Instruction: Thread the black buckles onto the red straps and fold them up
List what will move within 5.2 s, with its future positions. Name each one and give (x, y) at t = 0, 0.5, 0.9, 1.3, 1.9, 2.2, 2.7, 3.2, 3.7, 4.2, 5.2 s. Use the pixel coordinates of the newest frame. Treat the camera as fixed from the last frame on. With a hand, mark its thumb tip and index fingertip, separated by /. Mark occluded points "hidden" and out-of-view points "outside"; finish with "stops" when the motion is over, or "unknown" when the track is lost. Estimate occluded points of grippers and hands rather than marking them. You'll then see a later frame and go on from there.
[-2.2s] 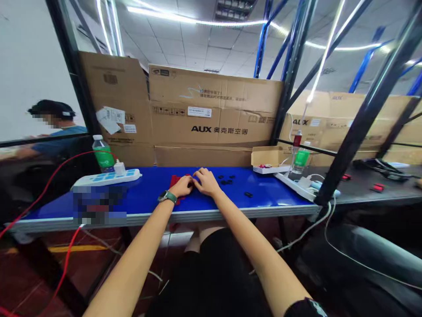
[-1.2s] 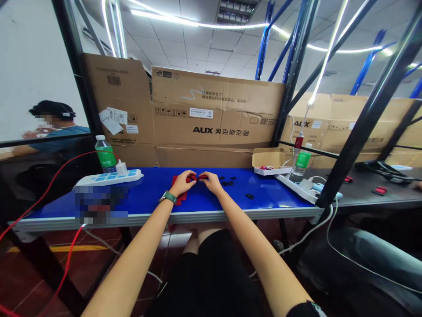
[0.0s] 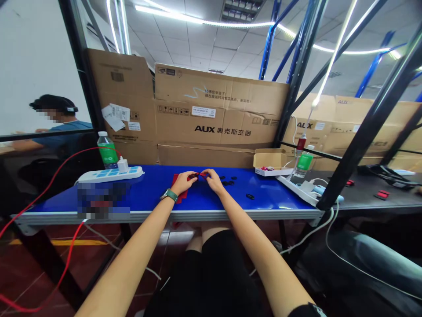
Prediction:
red strap: (200, 175) (196, 178) (196, 178) (198, 175) (199, 175) (197, 177) (199, 176) (195, 177) (202, 173) (198, 178) (188, 173)
left hand: (197, 178)/(199, 174) (197, 178)/(197, 175) (199, 181)/(200, 175) (201, 187)/(201, 171) (197, 180)/(200, 174) (200, 181)/(198, 174) (200, 181)/(198, 174) (200, 181)/(199, 174) (197, 176)/(197, 170) (198, 181)/(198, 174) (173, 175)/(176, 168)
right hand: (207, 177)/(202, 174) (199, 179)/(199, 176) (201, 175)/(201, 172) (206, 174)/(205, 173) (204, 178)/(203, 173) (204, 173)/(206, 167) (200, 179)/(199, 175) (199, 178)/(202, 178) (212, 168)/(211, 167) (198, 181)/(197, 176) (212, 182)/(211, 178)

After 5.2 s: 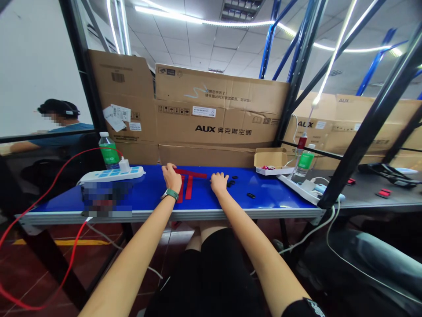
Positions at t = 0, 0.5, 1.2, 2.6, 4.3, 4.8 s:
red strap: (189, 173) (184, 177) (183, 176) (170, 181) stops
black buckle: (251, 195) (251, 195) (251, 195) (251, 195) (235, 182) (222, 185)
left hand: (174, 175)/(177, 168) (193, 180)/(190, 176) (189, 177)/(187, 175) (176, 180)/(170, 175) (162, 179)/(164, 177) (165, 182)/(167, 177)
right hand: (213, 181)/(212, 178) (213, 178)/(219, 175) (211, 176)/(214, 173) (219, 174)/(221, 172) (239, 184)/(237, 180) (229, 182)/(228, 176)

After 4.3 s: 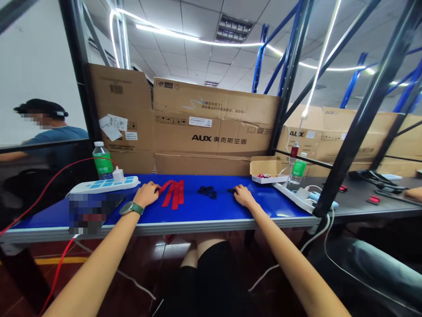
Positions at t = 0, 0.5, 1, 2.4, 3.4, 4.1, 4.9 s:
red strap: (181, 192) (181, 192) (181, 192) (177, 196) (195, 175) (184, 186) (192, 195)
black buckle: (231, 191) (218, 193) (218, 193) hidden hidden hidden hidden
left hand: (157, 189)/(159, 187) (161, 192)/(163, 187) (162, 192)/(165, 189) (168, 195)/(170, 191) (194, 170)/(195, 174) (174, 171)/(175, 170) (199, 185)/(197, 189)
right hand: (235, 192)/(233, 189) (226, 191)/(224, 185) (226, 192)/(224, 188) (181, 197)/(177, 197) (201, 176)/(196, 174) (196, 190)/(194, 190) (203, 179)/(199, 176)

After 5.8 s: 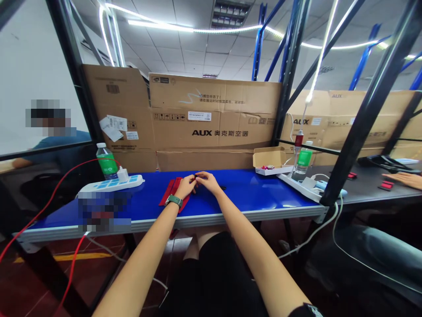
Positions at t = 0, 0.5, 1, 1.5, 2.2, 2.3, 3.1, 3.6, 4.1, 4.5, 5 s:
red strap: (187, 197) (188, 197) (194, 196) (195, 195) (208, 199) (213, 200) (211, 197) (206, 194) stops
black buckle: (196, 178) (198, 179) (204, 175) (211, 168) (204, 172) (202, 173) (187, 178) (192, 178) stops
left hand: (199, 180)/(198, 182) (199, 183)/(201, 184) (204, 184)/(204, 176) (203, 178)/(205, 170) (203, 176)/(203, 171) (203, 176)/(202, 172) (188, 178)/(188, 177) (191, 179)/(189, 178) (191, 181)/(192, 179) stops
right hand: (196, 178)/(196, 176) (198, 179)/(196, 177) (207, 176)/(201, 172) (211, 168)/(208, 168) (204, 171)/(201, 172) (201, 172)/(200, 174) (201, 178)/(199, 176) (196, 178)/(196, 180) (195, 182)/(197, 184) (197, 177)/(194, 180) (199, 177)/(198, 179)

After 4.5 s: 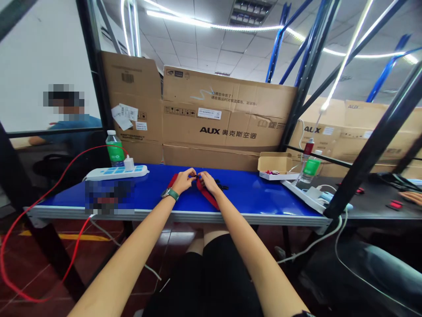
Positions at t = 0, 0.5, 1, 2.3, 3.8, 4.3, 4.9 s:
red strap: (207, 194) (207, 192) (197, 190) (190, 186) (194, 168) (204, 184) (203, 188)
black buckle: (197, 176) (198, 177) (201, 177) (197, 176) (187, 167) hidden hidden
left hand: (194, 179)/(196, 178) (195, 180)/(197, 178) (197, 182)/(200, 181) (196, 177)/(196, 176) (176, 169)/(178, 168) (197, 183)/(202, 181) (205, 192)/(207, 191)
right hand: (201, 174)/(198, 177) (203, 175)/(202, 176) (200, 174)/(202, 172) (199, 175)/(198, 177) (204, 174)/(201, 171) (218, 178)/(211, 174) (209, 181)/(206, 181)

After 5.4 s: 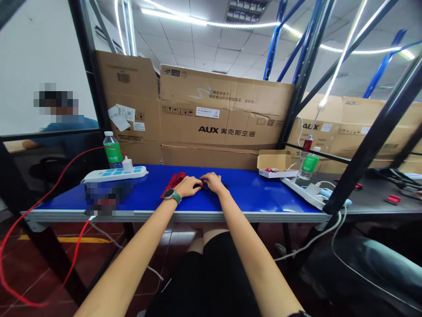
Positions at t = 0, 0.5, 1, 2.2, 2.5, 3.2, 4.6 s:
red strap: (201, 186) (203, 188) (200, 186) (197, 184) (196, 181) (195, 179) (202, 182)
black buckle: hidden hidden (214, 168) (208, 169) (208, 166) (199, 178) (200, 183)
left hand: (201, 188)/(204, 189) (204, 187)/(205, 189) (203, 188)/(202, 185) (200, 183)/(201, 183) (197, 177)/(199, 178) (196, 176)/(197, 177) (202, 187)/(198, 175)
right hand: (207, 181)/(201, 180) (217, 180)/(217, 178) (217, 170)/(214, 167) (209, 168)/(207, 168) (209, 167)/(208, 168) (199, 176)/(201, 180) (212, 174)/(211, 174)

